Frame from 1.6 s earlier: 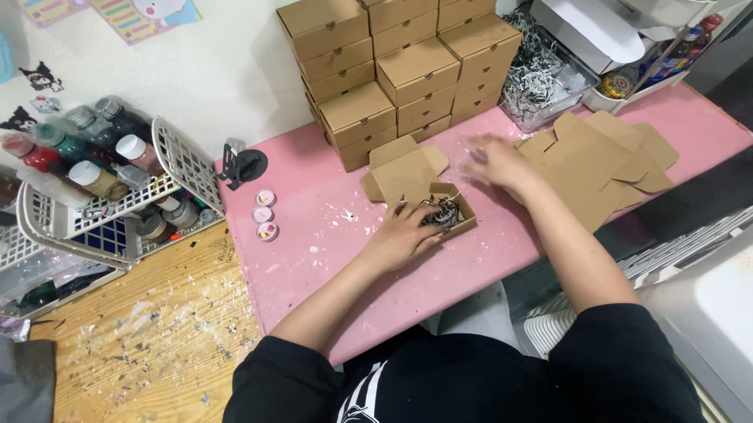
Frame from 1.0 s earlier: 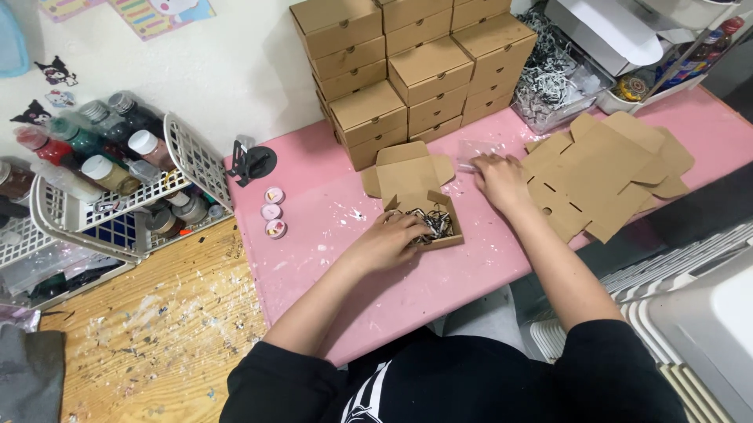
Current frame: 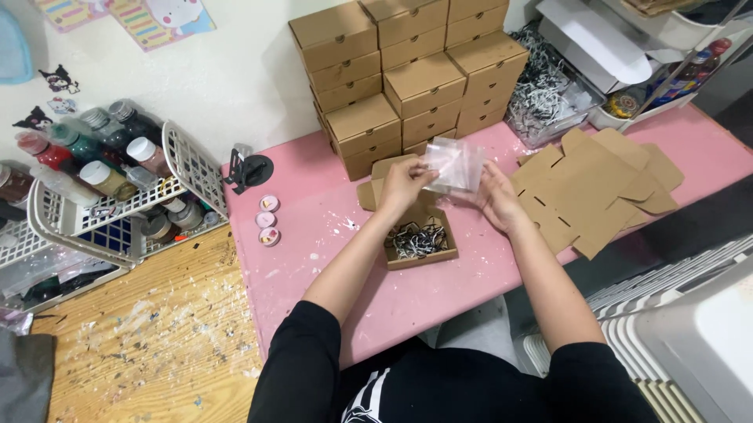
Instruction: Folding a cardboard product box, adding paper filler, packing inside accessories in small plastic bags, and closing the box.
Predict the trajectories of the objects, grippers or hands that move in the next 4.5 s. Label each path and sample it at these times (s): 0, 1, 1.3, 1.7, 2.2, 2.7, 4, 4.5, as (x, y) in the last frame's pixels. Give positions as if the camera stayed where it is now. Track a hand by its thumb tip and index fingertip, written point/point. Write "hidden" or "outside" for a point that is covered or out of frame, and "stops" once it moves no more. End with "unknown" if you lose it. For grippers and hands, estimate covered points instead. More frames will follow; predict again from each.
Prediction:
small clear plastic bag: (452, 166) (393, 157) (392, 200) (388, 228) (375, 233) (338, 185) (345, 200) (361, 211)
small round pink jar: (269, 236) (269, 236) (269, 236) (269, 236) (269, 236) hidden (340, 164) (363, 192)
left hand: (436, 175)/(431, 167) (370, 153)/(363, 142) (381, 185)/(365, 172) (373, 200)/(367, 189) (362, 206)/(360, 197) (313, 174)/(316, 169) (335, 211)/(336, 202) (357, 206)/(359, 199)
right hand: (484, 172)/(471, 158) (474, 185)/(481, 165) (423, 189)/(420, 147) (389, 199)/(391, 185) (389, 210)/(385, 198) (382, 216)/(377, 209) (348, 178)/(328, 147) (379, 188)/(355, 177)

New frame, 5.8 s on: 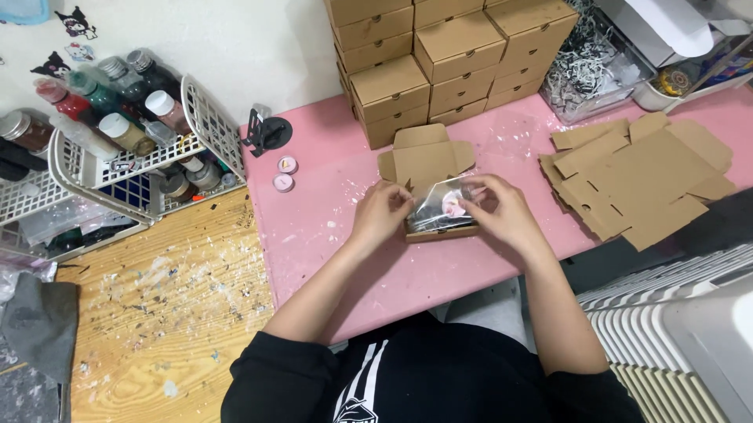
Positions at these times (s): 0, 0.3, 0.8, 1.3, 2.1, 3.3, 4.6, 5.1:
brown cardboard box: (433, 188) (433, 188) (443, 193) (442, 168) (435, 169) (420, 177) (390, 55) (391, 57)
black and white shredded paper: (433, 222) (433, 222) (435, 215) (427, 202) (416, 181) hidden hidden hidden
small clear plastic bag: (442, 206) (439, 208) (447, 213) (441, 200) (427, 180) hidden hidden hidden
small round pink jar: (454, 203) (454, 206) (457, 213) (450, 204) (438, 178) hidden hidden hidden
left hand: (412, 202)/(407, 200) (423, 214)/(394, 178) (438, 248)/(421, 189) (434, 236)/(394, 161) (421, 205)/(386, 150) (414, 204)/(402, 172) (385, 85)/(339, 63) (506, 172)/(515, 140)
right hand: (463, 205)/(465, 180) (455, 213)/(463, 190) (484, 191)/(477, 187) (488, 172)/(498, 151) (466, 168)/(465, 157) (434, 199)/(437, 174) (500, 31)/(518, 5) (546, 184)/(572, 166)

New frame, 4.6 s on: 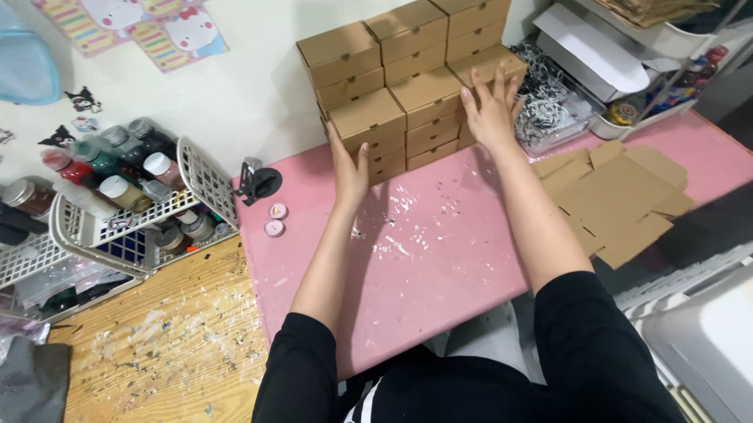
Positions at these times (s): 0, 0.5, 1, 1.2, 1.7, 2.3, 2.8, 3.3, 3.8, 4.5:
brown cardboard box: (614, 202) (619, 207) (622, 199) (620, 198) (631, 191) (485, 215) (431, 200) (441, 213) (453, 230) (436, 194)
left hand: (365, 144)/(323, 128) (486, 214)/(490, 185) (484, 205)/(482, 193) (488, 207)/(490, 190) (525, 241)/(528, 212) (452, 261)/(460, 172) (389, 230)/(355, 185) (407, 238)/(382, 194) (416, 242)/(391, 198) (424, 253)/(409, 214)
right hand: (464, 92)/(476, 70) (526, 222)/(548, 203) (540, 211)/(558, 198) (563, 198)/(565, 199) (586, 182)/(587, 183) (463, 243)/(457, 236) (516, 237)/(512, 178) (492, 251)/(507, 197) (510, 247)/(516, 197) (495, 246)/(486, 195)

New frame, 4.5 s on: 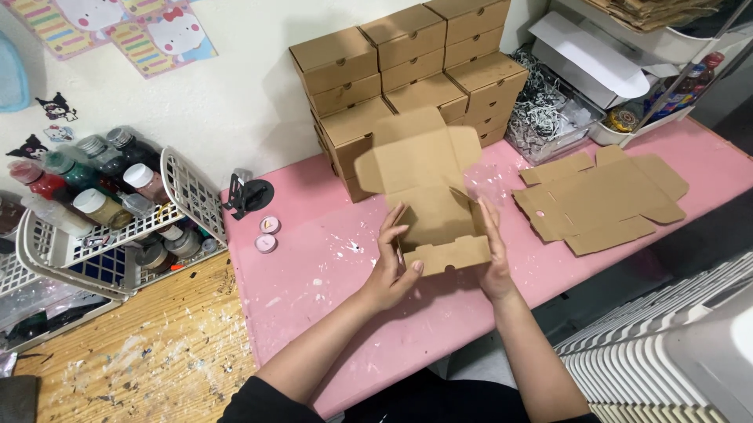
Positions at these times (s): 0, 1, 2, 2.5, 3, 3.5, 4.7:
brown cardboard box: (431, 200) (424, 206) (429, 227) (443, 233) stops
left hand: (420, 261)/(404, 221) (409, 251)/(402, 226) (433, 271)/(417, 252) (445, 269)/(429, 238) (514, 200)/(497, 188) (559, 121)/(550, 84) (515, 167)/(495, 96)
right hand: (493, 251)/(481, 200) (444, 244)/(443, 232) (456, 232)/(458, 225) (497, 217)/(497, 203) (553, 121)/(564, 89) (569, 99)/(573, 88) (589, 90)/(589, 66)

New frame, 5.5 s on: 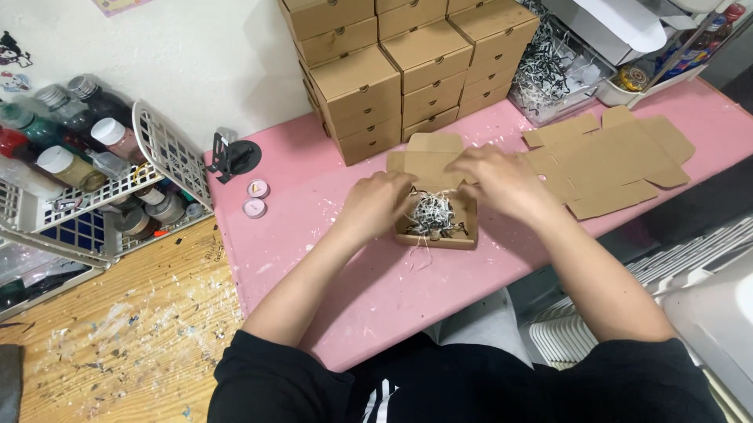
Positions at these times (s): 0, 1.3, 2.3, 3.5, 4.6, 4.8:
brown cardboard box: (433, 197) (433, 197) (439, 197) (456, 201) stops
black and white shredded paper: (433, 213) (436, 207) (441, 218) (463, 218) stops
small clear plastic bag: hidden hidden (512, 138) (619, 39) (613, 41) (611, 42)
left hand: (416, 208)/(415, 186) (416, 218)/(419, 214) (461, 195)/(453, 181) (561, 79)/(559, 77) (582, 55)/(579, 47) (583, 45)/(579, 47)
right hand: (454, 197)/(446, 170) (458, 210)/(443, 201) (499, 135)/(503, 117) (642, 12)/(659, 4) (619, 27)/(622, 20) (624, 22)/(634, 16)

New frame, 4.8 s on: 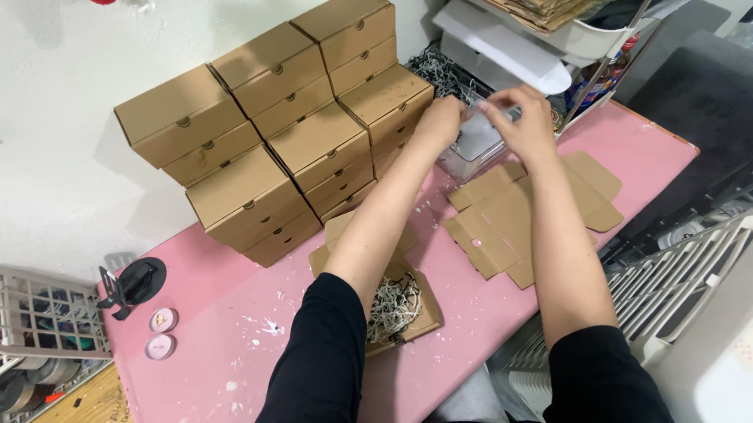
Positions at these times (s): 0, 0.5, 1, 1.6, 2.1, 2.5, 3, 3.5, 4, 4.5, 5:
small clear plastic bag: (482, 127) (492, 108) (491, 111) (400, 194) (285, 362) (258, 422) (239, 419) (43, 373) (77, 367) (168, 398) (182, 413)
small round pink jar: (160, 347) (160, 347) (160, 347) (160, 347) (160, 347) (160, 347) (160, 347) (160, 347) (182, 344) (191, 293) (248, 325)
pack of clear plastic bags: (475, 137) (489, 127) (474, 137) stops
left hand: (467, 116)/(465, 116) (454, 133)/(461, 107) (460, 149)/(454, 110) (368, 210)/(372, 183) (271, 366)/(256, 338) (241, 409)/(235, 383) (203, 414)/(199, 399) (5, 374)/outside (65, 365)/(52, 358) (153, 409)/(151, 393) (170, 396)/(170, 382)
right hand: (491, 102)/(499, 95) (528, 86)/(527, 83) (531, 102)/(526, 105) (441, 209)/(442, 207) (315, 356)/(302, 291) (286, 376)/(284, 359) (262, 382)/(250, 365) (189, 385)/(188, 351) (138, 408)/(153, 375) (116, 396)/(74, 371) (197, 389)/(170, 371)

